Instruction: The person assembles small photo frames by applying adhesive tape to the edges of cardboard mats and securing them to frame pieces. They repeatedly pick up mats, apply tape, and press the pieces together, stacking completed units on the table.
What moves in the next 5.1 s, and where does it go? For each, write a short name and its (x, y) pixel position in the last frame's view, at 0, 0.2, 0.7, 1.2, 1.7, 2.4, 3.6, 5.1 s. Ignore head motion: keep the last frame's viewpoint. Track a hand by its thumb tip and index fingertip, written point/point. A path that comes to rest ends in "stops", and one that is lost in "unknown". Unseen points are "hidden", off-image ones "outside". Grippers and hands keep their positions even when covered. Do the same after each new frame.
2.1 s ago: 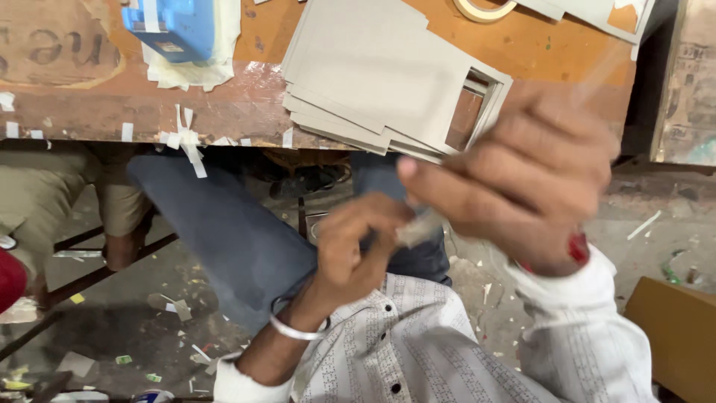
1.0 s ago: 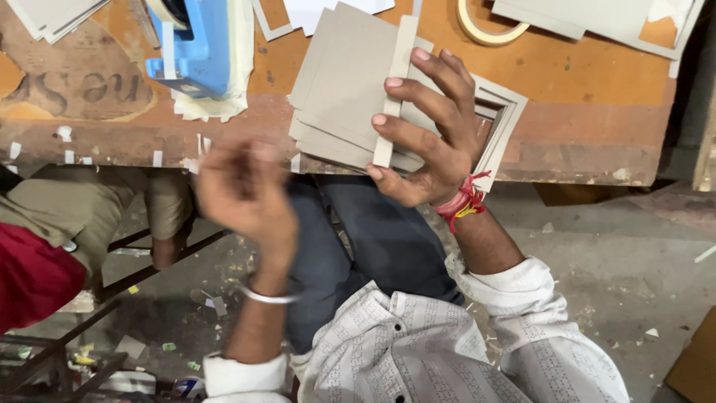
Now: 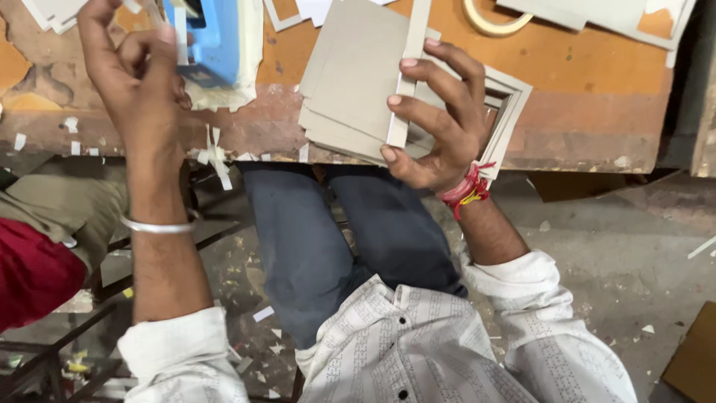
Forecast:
grey cardboard photo frame with window: (409, 67) (411, 63) (399, 65) (400, 64) (406, 63) (400, 67) (402, 61) (392, 59)
short strip of white tape: (131, 6) (107, 58) (286, 126) (308, 105) (318, 99) (313, 101) hidden (325, 81)
short strip of white tape: (180, 36) (179, 74) (360, 156) (382, 151) (384, 150) (379, 144) (403, 141) hidden
left hand: (166, 38)/(115, 13) (186, 79)/(97, 53) (352, 157)/(287, 127) (378, 150)/(314, 113) (380, 147)/(320, 102) (370, 149)/(315, 99) (361, 157)/(379, 125) (383, 128)/(320, 78)
right hand: (379, 144)/(393, 98) (379, 144)/(393, 101) (368, 155)/(382, 105) (366, 161)/(380, 110) (369, 154)/(381, 111) (376, 160)/(387, 103) (401, 114)/(419, 89) (375, 134)/(392, 121)

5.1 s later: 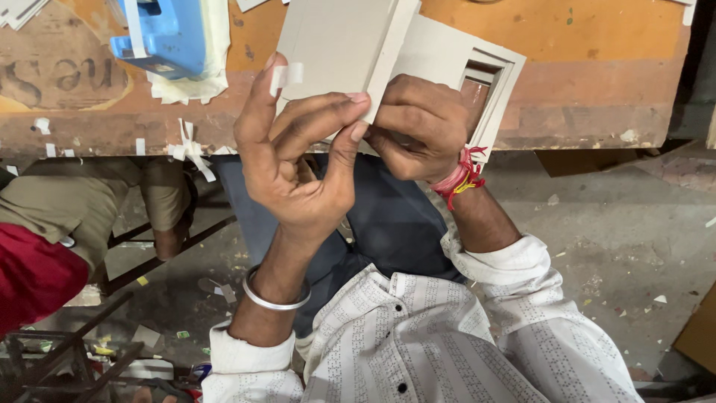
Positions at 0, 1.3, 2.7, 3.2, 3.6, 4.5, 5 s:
grey cardboard photo frame with window: (364, 45) (362, 43) (365, 39) (365, 48) (330, 42) (287, 37) outside
short strip of white tape: (286, 76) (355, 115) (361, 107) (358, 98) hidden hidden hidden
left hand: (359, 122)/(276, 74) (355, 132)/(297, 63) (350, 82)/(333, 61) (346, 284)/(339, 251) (354, 266)/(354, 258) (381, 264)/(386, 246) (365, 246)/(354, 237)
right hand: (356, 127)/(370, 113) (358, 123)/(366, 84) (366, 124)/(386, 65) (360, 119)/(386, 76) (353, 114)/(350, 108) (315, 152)/(318, 144) (311, 128)/(312, 124)

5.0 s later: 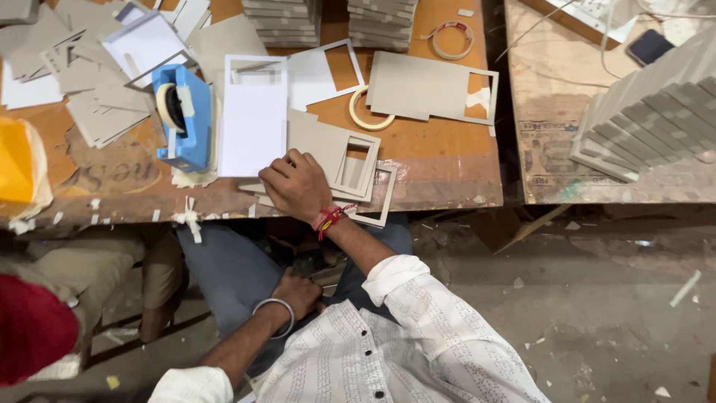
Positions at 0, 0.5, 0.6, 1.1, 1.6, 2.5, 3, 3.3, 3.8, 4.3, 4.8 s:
grey cardboard photo frame with window: (254, 115) (277, 113) (277, 115) (281, 94) (253, 101) (231, 47) (284, 119) (274, 144) (293, 156) (288, 145) (289, 135)
left hand: (320, 308)/(312, 301) (318, 309)/(317, 307) (318, 306)/(318, 305) (312, 295)/(314, 295) (308, 290)/(315, 285) (328, 270)/(327, 255) (268, 218)/(269, 218) (255, 144)/(229, 124) (265, 150)/(275, 138) (271, 123)/(264, 122) (280, 150)/(274, 136)
right hand: (265, 180)/(265, 177) (274, 173)/(274, 172) (272, 171)/(272, 170) (272, 159)/(269, 155) (253, 167)/(248, 159) (263, 131)/(263, 130) (313, 194)/(303, 191) (305, 210)/(302, 200) (313, 191)/(298, 177) (296, 175)/(301, 170) (292, 173)/(300, 165)

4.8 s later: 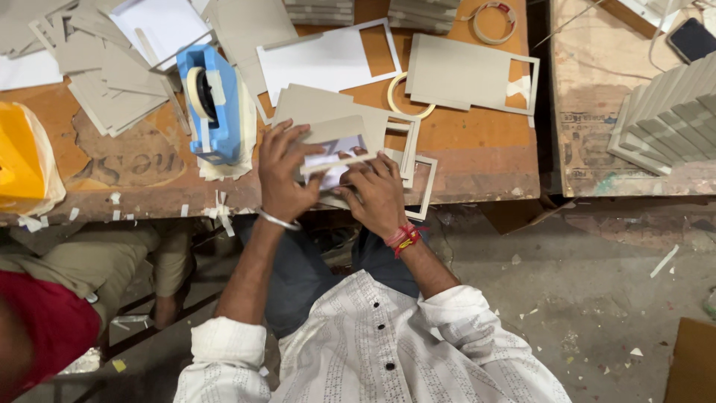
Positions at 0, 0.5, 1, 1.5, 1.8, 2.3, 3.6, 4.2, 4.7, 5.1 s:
grey cardboard photo frame with window: (333, 151) (328, 144) (327, 141) (327, 141) (329, 141) (324, 140) (320, 138) (325, 142) stops
short strip of white tape: hidden hidden hidden hidden hidden hidden (193, 155) (173, 168) (279, 164) (282, 162)
short strip of white tape: hidden hidden hidden hidden hidden hidden hidden (206, 176) (309, 175) (313, 177)
left hand: (325, 168)/(319, 154) (321, 179)/(314, 166) (314, 177)/(312, 165) (309, 177)/(309, 165) (309, 177)/(309, 165) (307, 175)/(308, 163) (194, 150)/(193, 160) (218, 170)/(179, 161) (309, 175)/(283, 161) (313, 175)/(282, 159)
right hand: (337, 190)/(345, 182) (360, 176)/(367, 167) (349, 182)/(350, 160) (349, 182)/(350, 162) (345, 182)/(349, 160) (320, 183)/(310, 136) (320, 177)/(310, 134) (321, 179)/(312, 136) stops

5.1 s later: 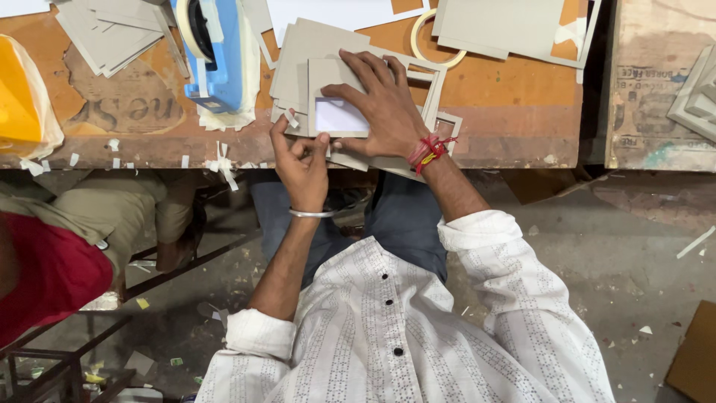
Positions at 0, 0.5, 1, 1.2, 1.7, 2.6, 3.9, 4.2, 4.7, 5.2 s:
grey cardboard photo frame with window: (342, 98) (340, 113) (359, 123) (354, 121) (344, 146) (337, 118) (329, 96) (324, 96) (335, 97) (337, 100)
short strip of white tape: (291, 118) (285, 129) (260, 144) (261, 135) (273, 138) (254, 102) (280, 108) (272, 109) (336, 141) (340, 139)
short strip of white tape: (324, 137) (318, 150) hidden hidden hidden hidden hidden hidden hidden hidden
left hand: (325, 135)/(291, 114) (319, 151)/(286, 124) (307, 156)/(259, 133) (323, 150)/(262, 128) (313, 151)/(281, 131) (307, 118)/(254, 96) (307, 133)/(279, 102) (301, 128)/(273, 102) (333, 138)/(340, 150) (342, 138)/(345, 153)
right hand: (335, 145)/(329, 91) (338, 158)/(330, 105) (340, 174)/(349, 113) (337, 159)/(346, 116) (326, 175)/(321, 160) (332, 187)/(350, 134) (343, 138)/(332, 88) (344, 143)/(328, 88) (349, 141)/(336, 88) (354, 144)/(339, 87)

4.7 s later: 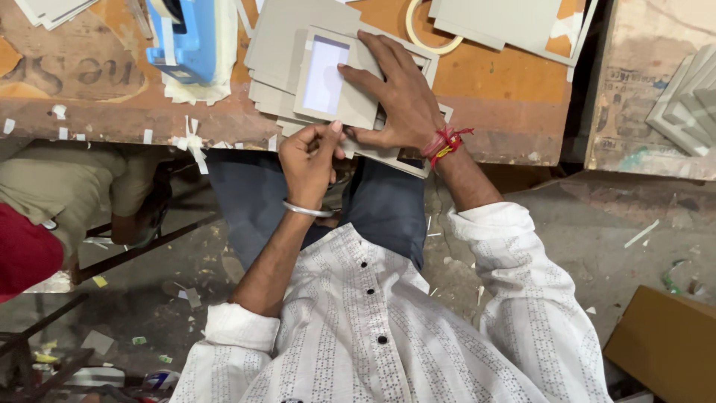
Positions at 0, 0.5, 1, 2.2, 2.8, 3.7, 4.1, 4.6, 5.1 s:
grey cardboard photo frame with window: (340, 78) (342, 82) (329, 103) (372, 112) (380, 111) (337, 78) (337, 73) (336, 77) (339, 78)
short strip of white tape: (339, 127) (343, 124) (338, 147) (358, 157) hidden hidden hidden hidden hidden
left hand: (337, 123)/(343, 136) (346, 123)/(347, 139) (321, 139)/(323, 145) (355, 168)/(342, 147) (335, 134)/(330, 121) (317, 125)/(299, 98) (312, 120)/(302, 101) (197, 81)/(174, 68) (167, 56)/(171, 69)
right hand: (353, 127)/(343, 68) (358, 130)/(345, 67) (351, 161)/(343, 73) (338, 167)/(408, 101) (337, 179)/(398, 134) (334, 137)/(325, 53) (330, 131)/(325, 65) (335, 132)/(324, 69) (336, 130)/(327, 68)

